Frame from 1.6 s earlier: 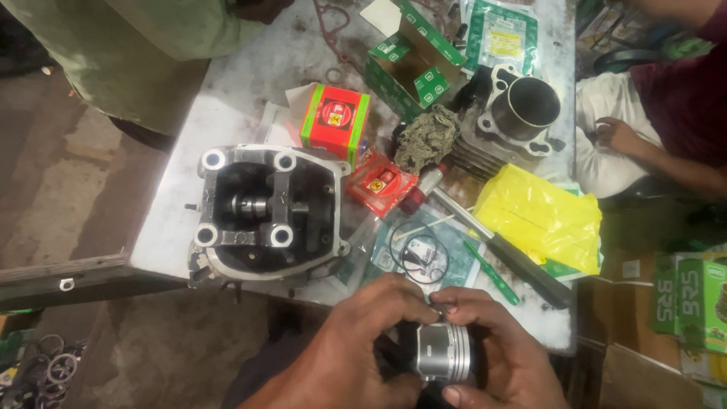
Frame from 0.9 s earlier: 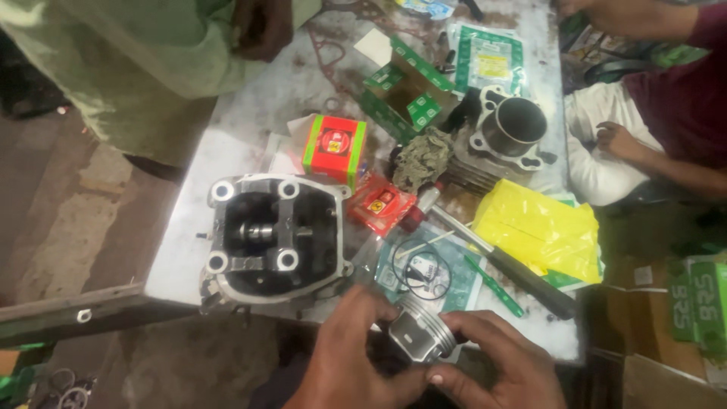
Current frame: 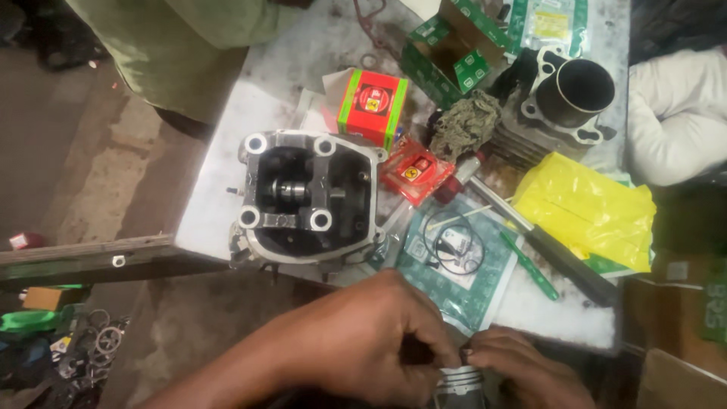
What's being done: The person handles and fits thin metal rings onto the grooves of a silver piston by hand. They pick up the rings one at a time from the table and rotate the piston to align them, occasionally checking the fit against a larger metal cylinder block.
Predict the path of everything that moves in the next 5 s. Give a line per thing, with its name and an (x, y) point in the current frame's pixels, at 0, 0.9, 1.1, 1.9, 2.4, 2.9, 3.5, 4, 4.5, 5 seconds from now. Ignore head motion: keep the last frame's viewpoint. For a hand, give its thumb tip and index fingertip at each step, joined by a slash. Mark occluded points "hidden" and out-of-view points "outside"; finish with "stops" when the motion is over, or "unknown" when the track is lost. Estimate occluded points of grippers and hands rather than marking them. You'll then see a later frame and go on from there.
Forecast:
silver piston: (460, 386) (462, 400) (460, 405) (456, 407) (454, 404) (453, 404) (456, 408) hidden hidden hidden
left hand: (429, 382)/(449, 368) (433, 391)/(455, 378) (424, 396)/(450, 389) (420, 397)/(449, 389) (417, 394)/(450, 385) (421, 395)/(451, 388) (419, 398)/(443, 391) (224, 168)/(228, 140) outside (162, 220)/(144, 188)
right hand: (493, 391)/(478, 357) outside/(487, 381) outside outside/(476, 396) outside/(479, 403) outside/(481, 391) (485, 401)/(464, 376) (387, 248)/(382, 226) (320, 141)/(318, 125) (324, 155)/(318, 141)

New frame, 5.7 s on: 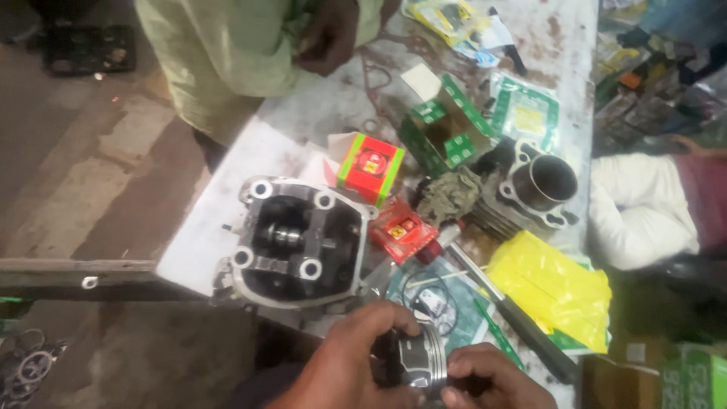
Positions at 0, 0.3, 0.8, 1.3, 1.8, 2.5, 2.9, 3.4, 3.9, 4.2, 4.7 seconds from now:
silver piston: (421, 356) (430, 367) (421, 379) (427, 375) (430, 387) (426, 388) (429, 393) (428, 384) (374, 332) (368, 340) (378, 344)
thin dark piston ring: (424, 294) (424, 294) (424, 294) (424, 294) (424, 294) (424, 294) (424, 294) (424, 294) (424, 294) (428, 293) (457, 313)
left hand: (411, 396)/(410, 331) (422, 408)/(434, 347) (415, 408)/(435, 352) (414, 401)/(447, 351) (412, 400)/(450, 359) (416, 404)/(443, 365) outside/(437, 370) (409, 407)/(428, 354) (349, 338)/(366, 297) (329, 327)/(356, 297) (332, 294)/(373, 300)
right hand: (447, 390)/(454, 370) (452, 397)/(461, 382) (451, 401)/(448, 380) (452, 395)/(448, 376) (453, 397)/(447, 379) (451, 408)/(452, 391) outside/(428, 347) outside/(425, 355) (474, 322)/(472, 303) (445, 289)/(450, 273) (488, 319)/(484, 305)

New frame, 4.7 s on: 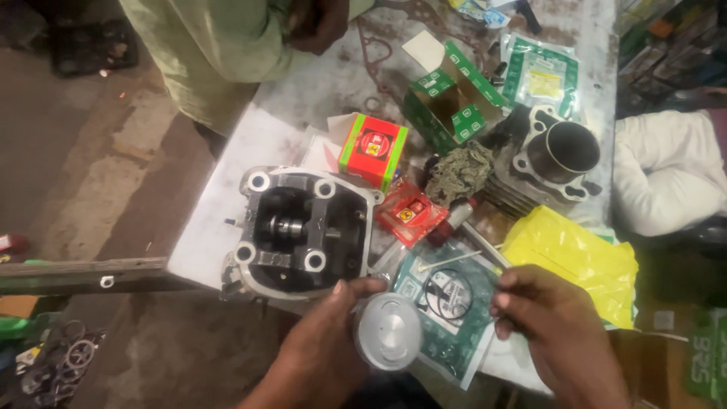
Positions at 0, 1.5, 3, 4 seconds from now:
silver piston: (389, 331) (459, 303) (448, 303) (446, 317)
left hand: (340, 283)/(382, 286) (447, 336)/(456, 267) (440, 348)/(434, 267) (439, 353)/(457, 285)
right hand: (503, 298)/(499, 285) (480, 336)/(485, 310) (467, 347)/(497, 296) (454, 348)/(468, 295)

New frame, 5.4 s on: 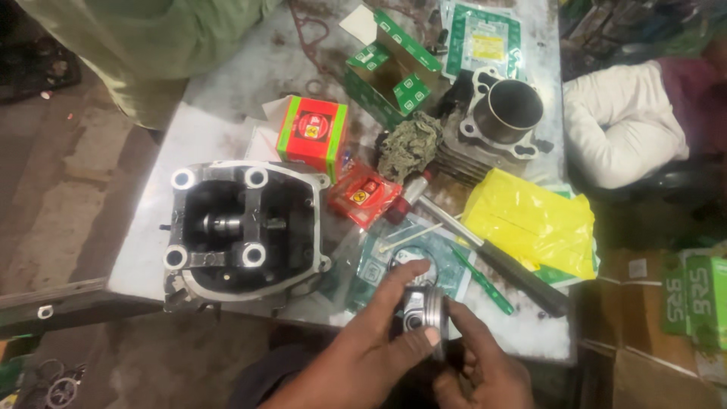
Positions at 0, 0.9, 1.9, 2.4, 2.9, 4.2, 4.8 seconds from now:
silver piston: (424, 317) (420, 367) (389, 336) (385, 344) (398, 364) (389, 351) (392, 351)
thin dark piston ring: (442, 320) (436, 369) (401, 335) (397, 342) (414, 364) (402, 347) (405, 349)
left hand: (431, 338)/(433, 279) (423, 403)/(420, 342) (387, 349)/(384, 307) (385, 354)/(384, 309) (401, 392)/(401, 330) (380, 302)/(403, 344) (384, 304)/(404, 345)
right hand: (446, 372)/(455, 310) (421, 372)/(431, 322) (415, 376)/(407, 297) (420, 381)/(407, 308) (409, 406)/(422, 326) (413, 385)/(397, 315) (413, 390)/(401, 315)

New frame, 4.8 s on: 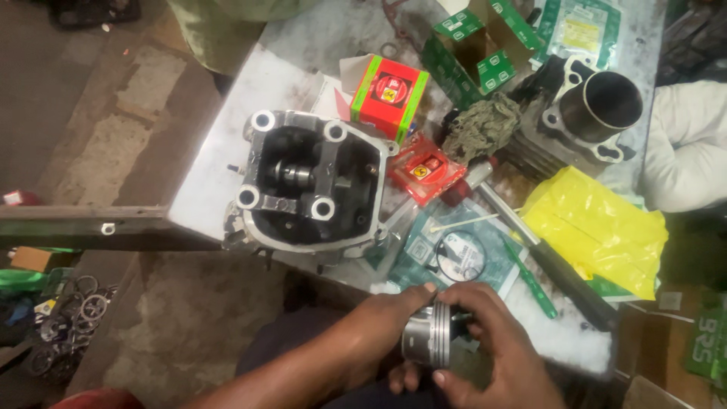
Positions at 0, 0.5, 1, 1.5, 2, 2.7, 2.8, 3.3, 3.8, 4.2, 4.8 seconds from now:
silver piston: (427, 334) (401, 319) (391, 335) (387, 328) (407, 345) (389, 306) (386, 296) (401, 317) (434, 318) (442, 339) (390, 310)
thin dark piston ring: (460, 257) (460, 257) (457, 261) (480, 286) (453, 317) hidden hidden hidden (484, 290) (467, 284) (446, 275)
crumpled grey-green rag: (482, 127) (482, 127) (482, 127) (482, 127) (482, 127) (482, 127) (474, 136) (498, 278) (507, 304) (485, 318) (490, 301)
left hand: (426, 286)/(438, 331) (378, 277)/(412, 291) (377, 299)/(399, 303) (377, 288)/(399, 296) (418, 293)/(431, 312) (377, 229)/(408, 262) (369, 219)/(405, 256) (372, 199)/(428, 275) (384, 236)/(439, 276) (439, 293)/(438, 295) (382, 251)/(403, 257)
right hand: (444, 375)/(443, 301) (511, 318)/(507, 303) (486, 265)/(500, 251) (518, 297)/(515, 290) (481, 325)/(484, 316) (495, 241)/(493, 216) (480, 183)/(480, 148) (491, 288)/(495, 241) (491, 297)/(498, 266) (486, 329)/(486, 273) (468, 299)/(478, 262)

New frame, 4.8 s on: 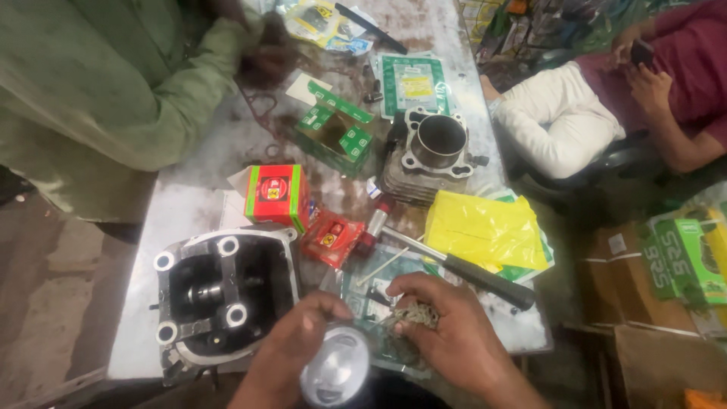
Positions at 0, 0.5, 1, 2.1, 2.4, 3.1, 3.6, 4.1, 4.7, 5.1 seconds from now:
silver piston: (335, 366) (311, 345) (268, 368) (329, 346) (357, 340) (358, 339) (368, 362) (377, 386) (380, 397) (385, 402)
thin dark piston ring: (369, 315) (366, 301) (321, 312) (396, 296) (444, 290) (362, 333) (370, 359) (379, 381) (382, 393) (385, 397)
crumpled grey-green rag: (413, 322) (383, 346) (382, 341) (347, 197) stops
left hand: (306, 317)/(337, 312) (235, 310)/(307, 299) (176, 331)/(260, 316) (258, 301)/(334, 296) (304, 302)/(347, 299) (364, 347)/(356, 303) (330, 312)/(371, 317) (355, 396)/(387, 346) (345, 396)/(378, 363) outside/(376, 375)
right hand: (399, 327)/(397, 291) (378, 347)/(375, 304) (377, 349)/(370, 326) (424, 330)/(426, 305) (483, 312)/(482, 297) (412, 353)/(408, 337) (409, 344)/(399, 332) (406, 365)/(397, 362) (411, 379)/(402, 376) (412, 385)/(405, 380)

